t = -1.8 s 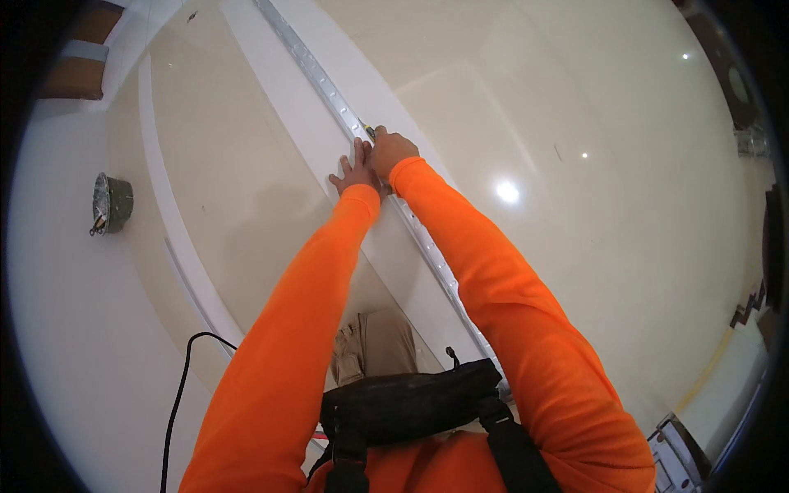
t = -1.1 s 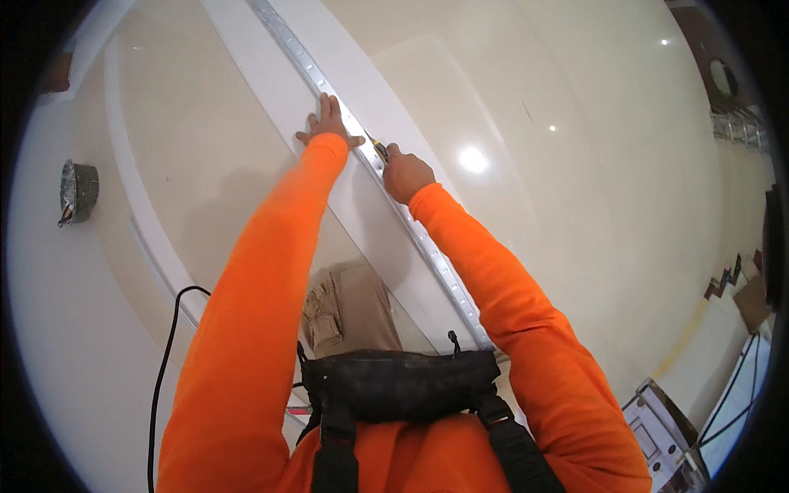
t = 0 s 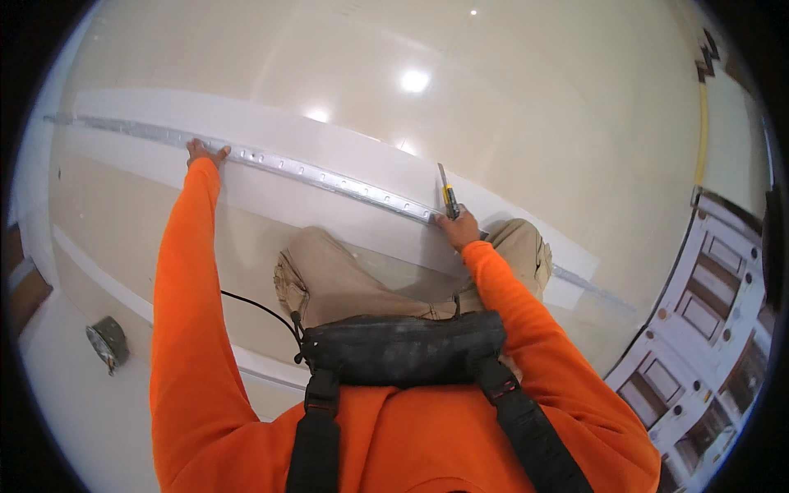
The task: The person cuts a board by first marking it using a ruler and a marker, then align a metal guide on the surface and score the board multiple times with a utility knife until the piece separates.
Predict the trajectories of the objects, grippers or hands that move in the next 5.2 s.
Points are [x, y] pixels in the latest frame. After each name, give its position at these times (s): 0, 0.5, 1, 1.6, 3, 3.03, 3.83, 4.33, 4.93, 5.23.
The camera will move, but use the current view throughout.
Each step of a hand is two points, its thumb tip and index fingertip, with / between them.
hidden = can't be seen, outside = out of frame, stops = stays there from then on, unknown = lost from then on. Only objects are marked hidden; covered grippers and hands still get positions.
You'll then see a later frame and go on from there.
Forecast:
yellow and black utility knife: [449, 197] [435, 190] [445, 185] [531, 228] [539, 243] [536, 240] [422, 188] [469, 208] [604, 285] [566, 253]
left hand: [226, 149]/[196, 137] [417, 206]/[386, 183] [409, 196]/[382, 177] [373, 178]/[355, 168] [428, 204]/[375, 186] [429, 204]/[376, 186] [426, 206]/[380, 185] [426, 200]/[376, 182] [397, 193]/[352, 176] [392, 190]/[349, 174]
right hand: [440, 216]/[452, 213] [428, 208]/[440, 203] [438, 208]/[445, 205] [535, 255]/[540, 248] [535, 255]/[538, 247] [532, 253]/[535, 243] [436, 200]/[431, 188] [486, 220]/[480, 210] [606, 289]/[606, 282] [563, 268]/[566, 263]

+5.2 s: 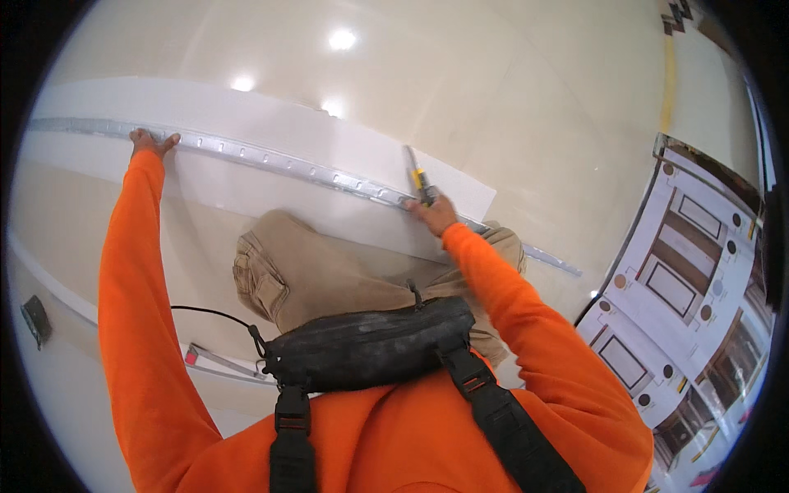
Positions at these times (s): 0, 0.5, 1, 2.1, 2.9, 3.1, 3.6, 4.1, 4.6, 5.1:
yellow and black utility knife: [420, 181] [407, 181] [413, 174] [437, 200] [546, 259] [499, 228] [472, 255] hidden hidden hidden
long silver metal guide: [197, 142] [197, 142] [197, 142] [197, 142] [197, 142] [294, 160] [289, 190] [244, 230] [235, 250] [231, 232]
left hand: [176, 136]/[139, 130] [346, 185]/[315, 169] [373, 194]/[335, 171] [374, 192]/[338, 170] [375, 193]/[341, 170] [367, 189]/[332, 166] [332, 226]/[330, 199] [282, 264]/[286, 240] [267, 275]/[266, 253] [250, 268]/[248, 246]
right hand: [414, 203]/[427, 197] [397, 202]/[412, 190] [413, 190]/[415, 186] [447, 211]/[448, 199] [547, 272]/[554, 264] [497, 243]/[508, 230] [472, 265]/[479, 251] [470, 295]/[460, 288] stops

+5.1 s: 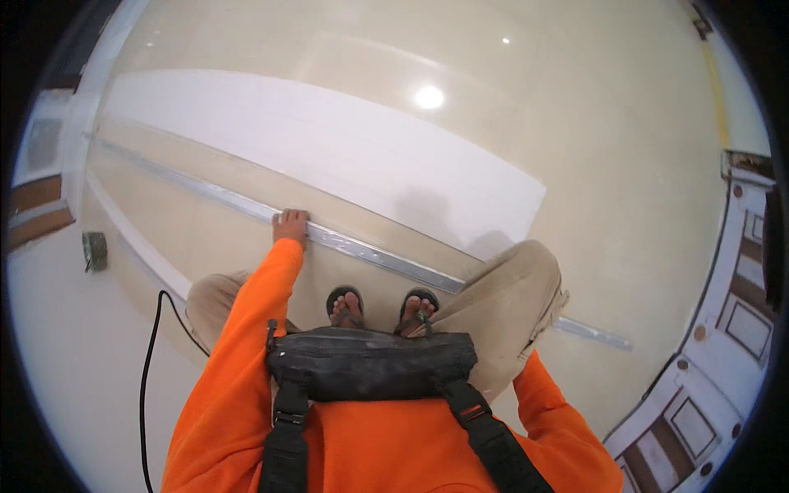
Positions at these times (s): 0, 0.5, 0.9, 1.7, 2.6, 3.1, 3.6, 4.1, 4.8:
yellow and black utility knife: hidden [555, 199] [502, 136] [411, 99] [299, 81] [318, 60] [273, 79] [248, 74] [284, 125]
long silver metal guide: [303, 230] [191, 164] stops
long white drywall board with brown backing: [333, 142] [303, 126] [285, 119] [249, 89] [236, 99] [224, 102] [181, 101] [255, 111] [274, 83]
left hand: [301, 237]/[305, 217] [367, 196]/[343, 181] [369, 215]/[347, 189] [325, 174]/[290, 152] [232, 160]/[225, 154] [253, 167]/[238, 141] [216, 99]/[224, 89] [145, 83]/[146, 78] [168, 87]/[178, 75]
right hand: [526, 314]/[519, 311] [548, 210]/[551, 209] [501, 147]/[511, 146] [407, 108]/[416, 96] [300, 87]/[307, 77] [312, 73]/[325, 78] [262, 99]/[275, 98] [243, 92]/[254, 89] [294, 133]/[293, 113]

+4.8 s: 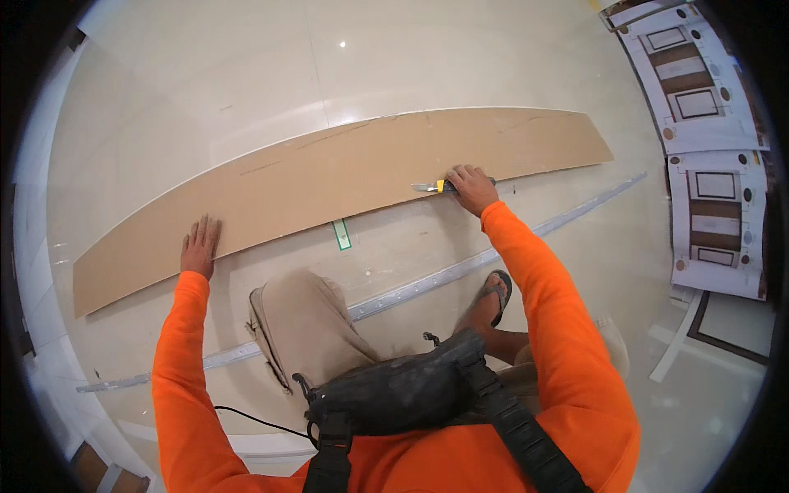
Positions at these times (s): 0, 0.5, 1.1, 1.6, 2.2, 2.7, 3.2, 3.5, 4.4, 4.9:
yellow and black utility knife: [440, 186] [427, 204] [436, 215] [476, 91] [290, 165] [217, 211] [218, 209] [225, 211] [155, 268] [166, 260]
long white drywall board with brown backing: [333, 173] [322, 198] [328, 225] [284, 213] [228, 228] [208, 243] [232, 230] [245, 210] [252, 229] [257, 222]
left hand: [206, 247]/[211, 224] [220, 268]/[225, 241] [213, 298]/[229, 278] [241, 255]/[233, 244] [213, 252]/[197, 259] [182, 267]/[189, 277] [266, 242]/[268, 254] [264, 229]/[265, 240] [276, 238]/[270, 258] [274, 235]/[266, 256]
right hand: [458, 186]/[447, 171] [448, 211]/[434, 187] [460, 215]/[449, 208] [486, 111]/[480, 102] [288, 176]/[294, 179] [212, 207]/[216, 214] [217, 208]/[217, 214] [223, 209]/[225, 213] [158, 267]/[162, 265] [170, 259]/[170, 258]

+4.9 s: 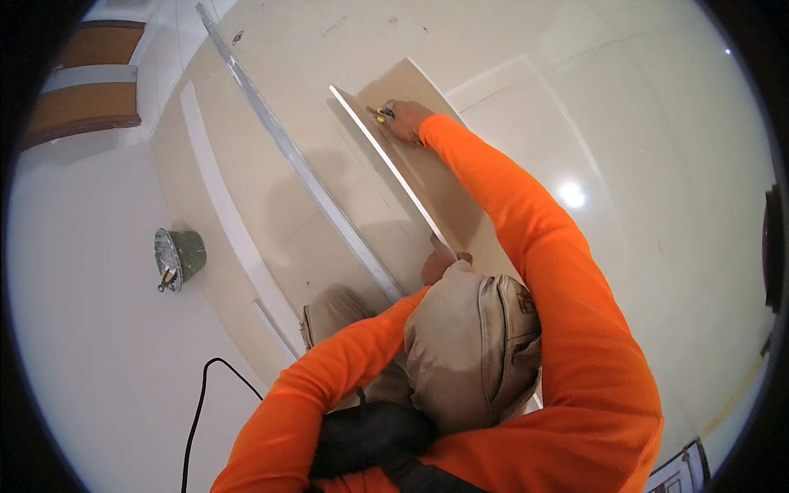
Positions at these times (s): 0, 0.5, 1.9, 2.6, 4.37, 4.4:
yellow and black utility knife: [382, 115] hidden [379, 137] [456, 232] [458, 258] [467, 270]
long white drywall board with brown backing: [475, 234] [504, 271] [418, 187] [427, 180] [425, 193] [425, 193]
left hand: [469, 269]/[440, 254] [454, 244]/[429, 229] [367, 160]/[358, 159] [371, 155]/[357, 156] [386, 177]/[373, 167] [386, 177]/[373, 168]
right hand: [387, 124]/[386, 117] [534, 364]/[535, 350] [385, 147]/[390, 138] [460, 243]/[458, 230] [462, 271]/[460, 256] [469, 283]/[467, 266]

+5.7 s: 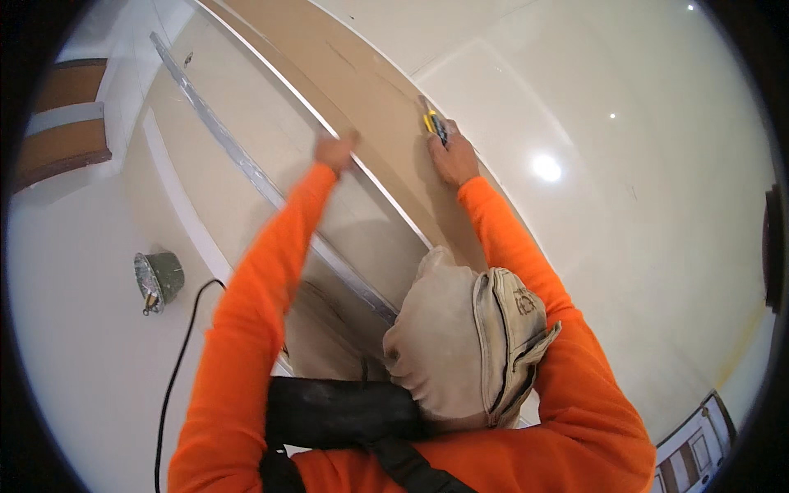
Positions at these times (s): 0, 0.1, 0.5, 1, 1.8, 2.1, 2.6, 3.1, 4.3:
yellow and black utility knife: [434, 124] [406, 117] [359, 110] [375, 147] [564, 328] [541, 262] [428, 134] [397, 146] [522, 224]
long white drywall board with brown backing: [382, 129] [370, 131] [367, 126] [365, 122] [427, 196] [430, 161] [405, 121] [397, 130] [403, 122]
left hand: [350, 133]/[346, 137] [358, 154]/[351, 149] [366, 151]/[352, 139] [361, 149]/[347, 136] [428, 235]/[417, 233] [397, 158]/[393, 167] [385, 138]/[368, 122] [368, 138]/[352, 126] [369, 152]/[349, 144]
right hand: [430, 136]/[439, 127] [409, 129]/[416, 120] [365, 121]/[366, 110] [389, 162]/[391, 152] [552, 328]/[560, 326] [535, 270]/[541, 262] [430, 147]/[432, 140] [409, 163]/[410, 156] [517, 237]/[528, 218]

